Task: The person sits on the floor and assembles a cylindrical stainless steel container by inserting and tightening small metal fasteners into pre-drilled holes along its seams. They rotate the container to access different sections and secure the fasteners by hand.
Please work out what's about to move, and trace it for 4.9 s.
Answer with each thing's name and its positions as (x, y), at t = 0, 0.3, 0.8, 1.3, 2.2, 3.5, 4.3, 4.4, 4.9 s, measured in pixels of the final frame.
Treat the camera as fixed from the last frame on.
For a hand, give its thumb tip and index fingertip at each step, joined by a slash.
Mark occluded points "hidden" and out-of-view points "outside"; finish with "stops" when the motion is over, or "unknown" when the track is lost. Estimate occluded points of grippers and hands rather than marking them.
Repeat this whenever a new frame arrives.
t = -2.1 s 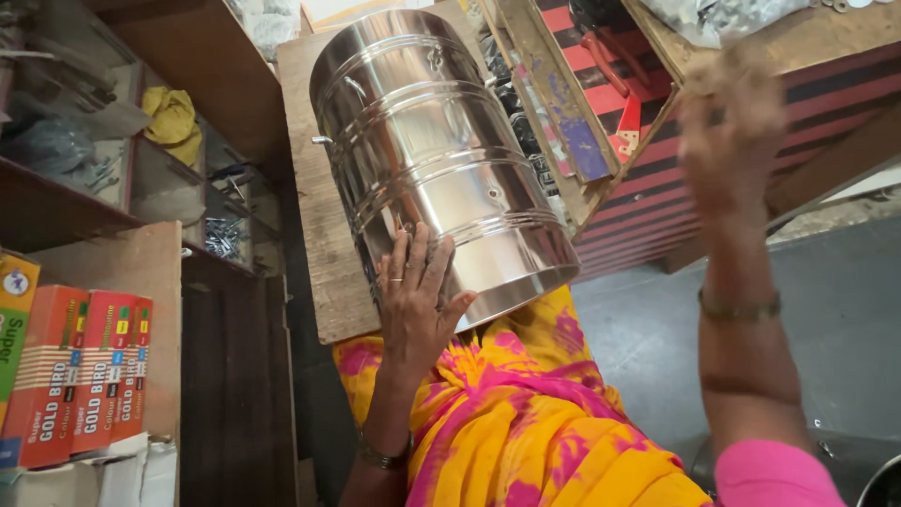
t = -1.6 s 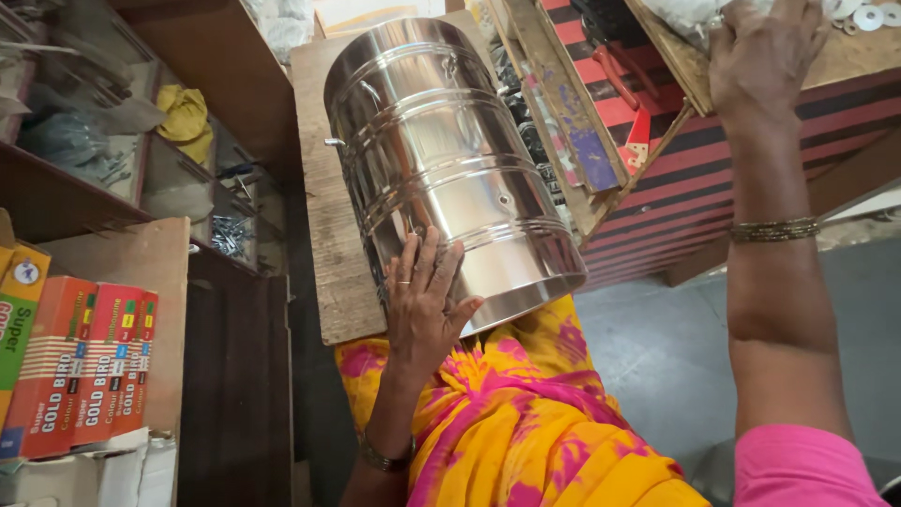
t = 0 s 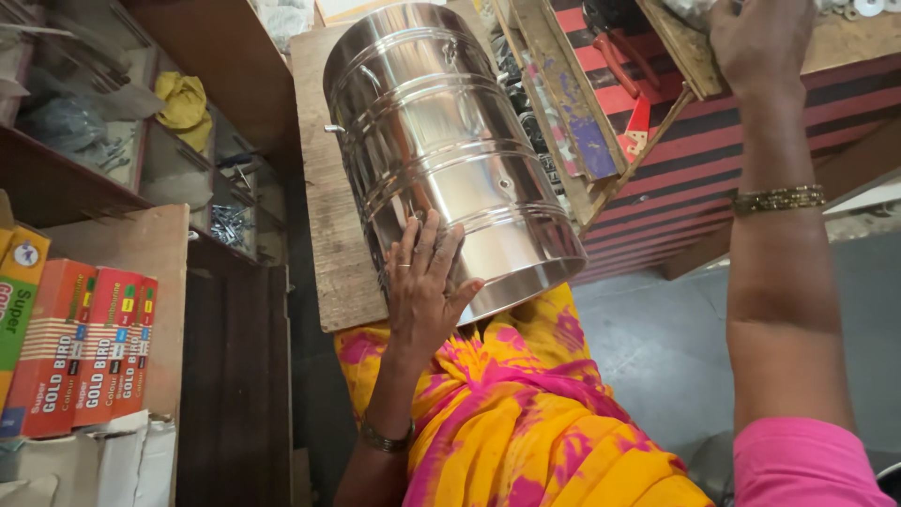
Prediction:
cylindrical stainless steel container: (448, 158) (449, 160) (446, 152) (447, 147) (430, 163) stops
small metal peg fastener: hidden (738, 27) hidden hidden (453, 227) (459, 227) (454, 224) stops
left hand: (484, 280)/(457, 228) (484, 280)/(456, 228) (484, 282)/(457, 228) (484, 280)/(456, 225) (454, 232)/(447, 213) (451, 233)/(445, 226) stops

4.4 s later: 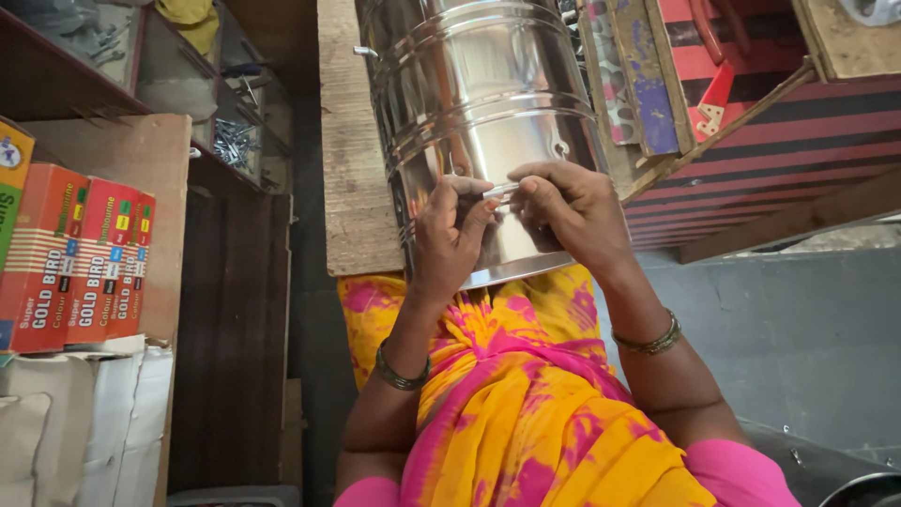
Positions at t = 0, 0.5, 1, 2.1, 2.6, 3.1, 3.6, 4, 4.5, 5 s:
small metal peg fastener: (500, 190) (498, 192) (500, 193) (496, 191) (498, 191) (495, 191) (434, 182) (443, 168) (454, 164) (450, 163)
left hand: (493, 199)/(484, 189) (492, 199)/(485, 189) (495, 199)/(486, 190) (491, 198)/(482, 189) (490, 200)/(481, 190) (485, 199)/(476, 191) (427, 191)/(419, 185) (442, 170)/(431, 161) (459, 167)/(446, 160) (458, 169)/(440, 153)
right hand: (526, 184)/(516, 178) (525, 189)/(517, 182) (525, 193)/(520, 187) (521, 187)/(514, 176) (524, 190)/(516, 174) (531, 191)/(528, 182) (533, 189)/(530, 177) (531, 189)/(528, 178) (533, 189)/(530, 178) (484, 309)/(479, 297)

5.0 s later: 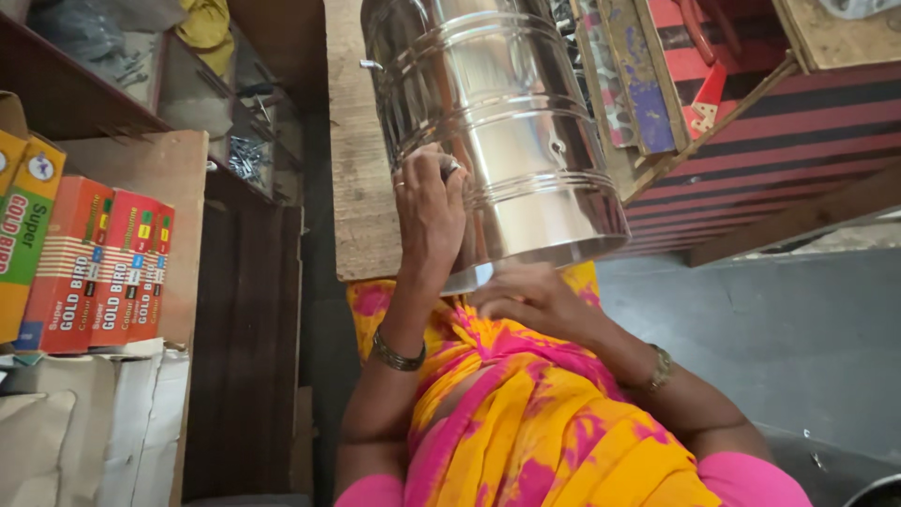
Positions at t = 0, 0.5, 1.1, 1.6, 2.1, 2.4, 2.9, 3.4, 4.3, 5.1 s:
right hand: (490, 304)/(484, 292) (526, 182)/(511, 174) (526, 186)/(505, 175) (532, 186)/(504, 175) (534, 176)/(501, 165) (529, 178)/(500, 167) (525, 189)/(501, 180) (526, 189)/(500, 179) (523, 183)/(503, 169) (521, 185)/(497, 169)

